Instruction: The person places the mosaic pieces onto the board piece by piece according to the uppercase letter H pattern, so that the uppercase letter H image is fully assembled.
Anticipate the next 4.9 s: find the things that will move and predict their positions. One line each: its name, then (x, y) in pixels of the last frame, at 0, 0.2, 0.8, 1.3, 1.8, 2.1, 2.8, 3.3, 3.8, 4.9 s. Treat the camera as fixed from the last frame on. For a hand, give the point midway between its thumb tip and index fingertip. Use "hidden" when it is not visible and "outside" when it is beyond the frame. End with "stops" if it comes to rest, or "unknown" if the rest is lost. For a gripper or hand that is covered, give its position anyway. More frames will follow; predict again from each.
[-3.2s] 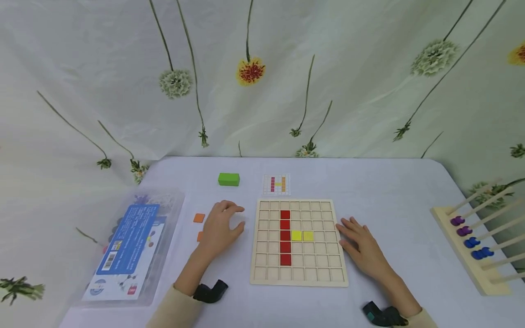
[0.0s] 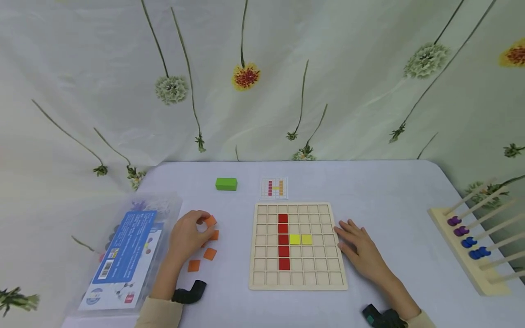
orange square tile: (210, 221) (219, 216) (287, 209) (312, 214) (314, 218) stops
left hand: (202, 222) (211, 217) (277, 210) (303, 214) (305, 217) (303, 215) (222, 219) (205, 232) (204, 234) (206, 230)

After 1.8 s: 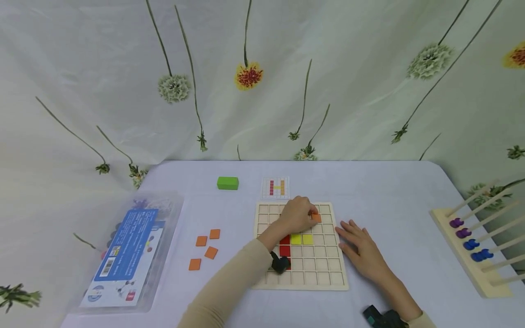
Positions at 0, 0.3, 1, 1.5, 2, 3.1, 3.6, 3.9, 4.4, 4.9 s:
orange square tile: (215, 234) (215, 234) (215, 234) (215, 234) (214, 234) (217, 230) (264, 222) (293, 223) (316, 225) (318, 228)
left hand: (307, 217) (304, 215) (223, 218) (207, 231) (205, 233) (208, 229) (256, 222) (283, 223) (308, 226) (308, 228)

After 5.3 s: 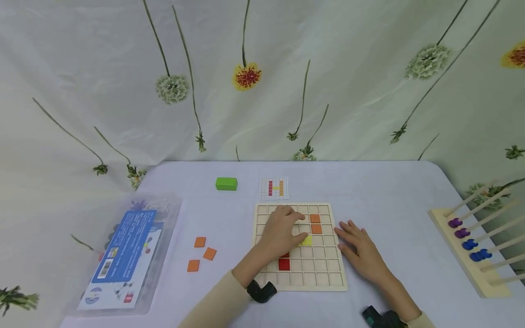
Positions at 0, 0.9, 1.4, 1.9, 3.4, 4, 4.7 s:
orange square tile: (200, 241) (200, 241) (199, 242) (199, 242) (233, 231) (300, 235) (317, 240)
left hand: (294, 226) (195, 238) (190, 242) (189, 242) (223, 232) (289, 234) (307, 239)

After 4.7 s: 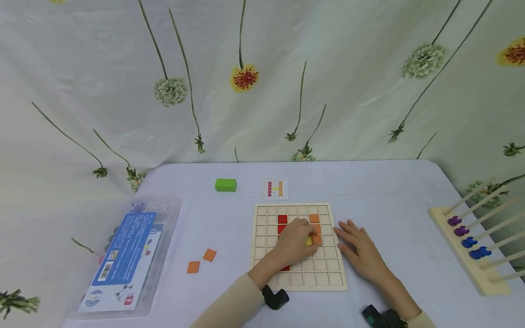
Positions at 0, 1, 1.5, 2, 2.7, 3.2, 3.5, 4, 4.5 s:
orange square tile: (209, 255) (209, 255) (209, 255) (209, 255) (210, 255) (210, 255) (213, 251) (264, 241) (311, 248)
left hand: (306, 239) (274, 238) (205, 247) (202, 251) (201, 253) (201, 254) (206, 250) (258, 242) (303, 249)

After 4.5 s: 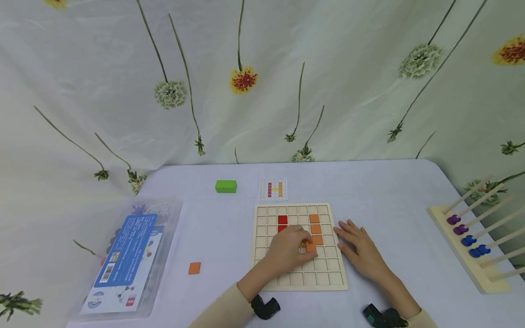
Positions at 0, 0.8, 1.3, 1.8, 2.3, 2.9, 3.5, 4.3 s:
left hand: (304, 249) (313, 251) (304, 247) (226, 252) (193, 261) (191, 263) stops

